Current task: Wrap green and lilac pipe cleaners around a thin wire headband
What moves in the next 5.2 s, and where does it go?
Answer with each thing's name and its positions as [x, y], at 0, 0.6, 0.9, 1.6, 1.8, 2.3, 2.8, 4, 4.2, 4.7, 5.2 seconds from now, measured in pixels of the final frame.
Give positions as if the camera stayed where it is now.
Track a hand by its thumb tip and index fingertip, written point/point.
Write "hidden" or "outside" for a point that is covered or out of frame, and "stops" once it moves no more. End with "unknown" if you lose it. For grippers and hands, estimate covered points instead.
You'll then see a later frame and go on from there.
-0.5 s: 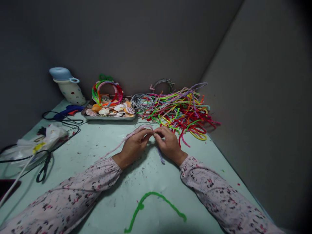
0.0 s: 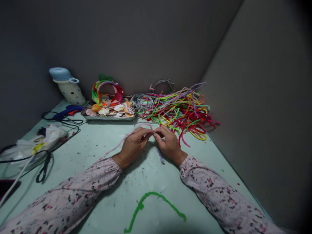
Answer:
long pale lilac pipe cleaner: [127, 136] [127, 133] [123, 129] [122, 129] [122, 125] [124, 124] [130, 122] [128, 124] [129, 124] [129, 124] [131, 125]
left hand: [150, 135]/[154, 132] [149, 135]/[153, 133] [149, 135]/[152, 133] [149, 135]/[151, 134] [149, 135]/[151, 135] [149, 136]/[151, 136] [147, 136]/[151, 136] [149, 136]/[151, 136] [148, 136]/[150, 136] [148, 137]/[150, 137] [149, 137]/[150, 139]

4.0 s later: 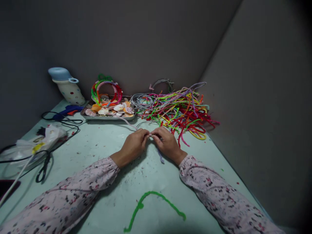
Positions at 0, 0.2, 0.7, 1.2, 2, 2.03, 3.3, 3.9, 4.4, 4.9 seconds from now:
long pale lilac pipe cleaner: [128, 124] [128, 124] [129, 124] [131, 125] [133, 124] [133, 124] [145, 123] [142, 122] [132, 127] [131, 139]
thin wire headband: [144, 122] [144, 122] [144, 122] [145, 122] [145, 122] [145, 122] [153, 121] [157, 119] [153, 118] [151, 128]
left hand: [149, 136]/[151, 136] [148, 136]/[150, 136] [148, 136]/[150, 137] [148, 136]/[150, 139] [149, 136]/[150, 139] [149, 135]/[151, 138] [151, 139]/[155, 134] [154, 145]/[159, 140] [150, 140]/[156, 135] [149, 133]/[150, 132]
right hand: [153, 136]/[150, 135] [153, 136]/[150, 135] [153, 137]/[150, 136] [153, 136]/[150, 136] [153, 136]/[150, 136] [153, 136]/[150, 136] [162, 127]/[161, 126] [166, 125]/[165, 124] [164, 128]/[163, 126] [156, 133]/[153, 132]

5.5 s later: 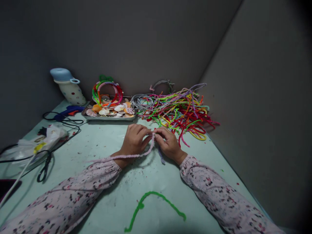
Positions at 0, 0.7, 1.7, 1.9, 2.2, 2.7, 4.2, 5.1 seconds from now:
long pale lilac pipe cleaner: [132, 156] [130, 145] [129, 136] [128, 132] [128, 131] [128, 129] stops

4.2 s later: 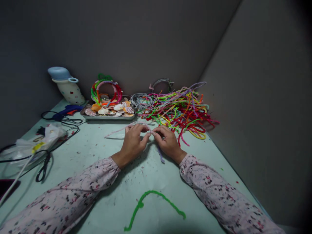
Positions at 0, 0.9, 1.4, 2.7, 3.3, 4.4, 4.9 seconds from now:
long pale lilac pipe cleaner: [128, 127] [128, 127] [127, 128] [134, 117] [137, 115] stops
thin wire headband: [149, 125] [149, 125] [148, 124] [148, 120] stops

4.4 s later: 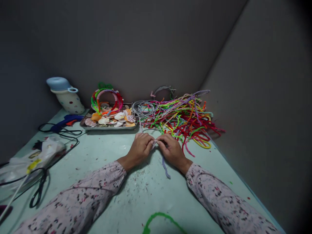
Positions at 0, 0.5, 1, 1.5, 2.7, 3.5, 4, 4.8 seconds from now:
thin wire headband: [151, 129] [151, 129] [151, 130] [150, 130] [150, 130] [151, 130] [154, 134] [156, 135]
left hand: [154, 141]/[154, 144] [154, 141]/[154, 145] [154, 141]/[153, 145] [154, 141]/[153, 146] [152, 143]/[154, 143] [154, 142]/[154, 140] [153, 142]/[152, 135] [149, 140]/[153, 135]
right hand: [158, 142]/[156, 142] [158, 142]/[156, 142] [158, 142]/[156, 142] [158, 142]/[155, 142] [158, 141]/[156, 141] [158, 141]/[156, 141] [161, 140]/[159, 139] [166, 138]/[163, 138]

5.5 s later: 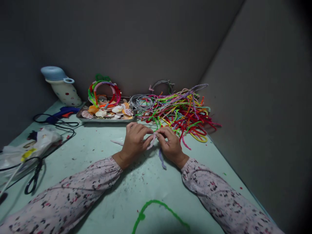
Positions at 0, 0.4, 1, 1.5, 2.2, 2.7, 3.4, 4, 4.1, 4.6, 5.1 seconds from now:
long pale lilac pipe cleaner: [152, 142] [151, 143] [149, 143] [149, 143] [148, 141] [147, 140] [147, 141] [145, 127] [145, 127] [126, 130] [128, 138]
left hand: [154, 135]/[152, 134] [154, 136]/[151, 136] [153, 136]/[151, 138] [155, 136]/[152, 137] [153, 134]/[151, 138] [152, 134]/[151, 138] [153, 135]/[152, 138] [146, 131]/[146, 126] [155, 143]/[156, 139] [153, 135]/[153, 129] [153, 134]/[152, 135]
right hand: [158, 134]/[155, 134] [157, 135]/[155, 135] [158, 136]/[155, 136] [158, 136]/[155, 136] [158, 136]/[155, 136] [157, 137]/[154, 135] [157, 137]/[154, 136] [162, 130]/[160, 129] [163, 129]/[161, 128] [160, 132]/[158, 131] [157, 136]/[155, 136]

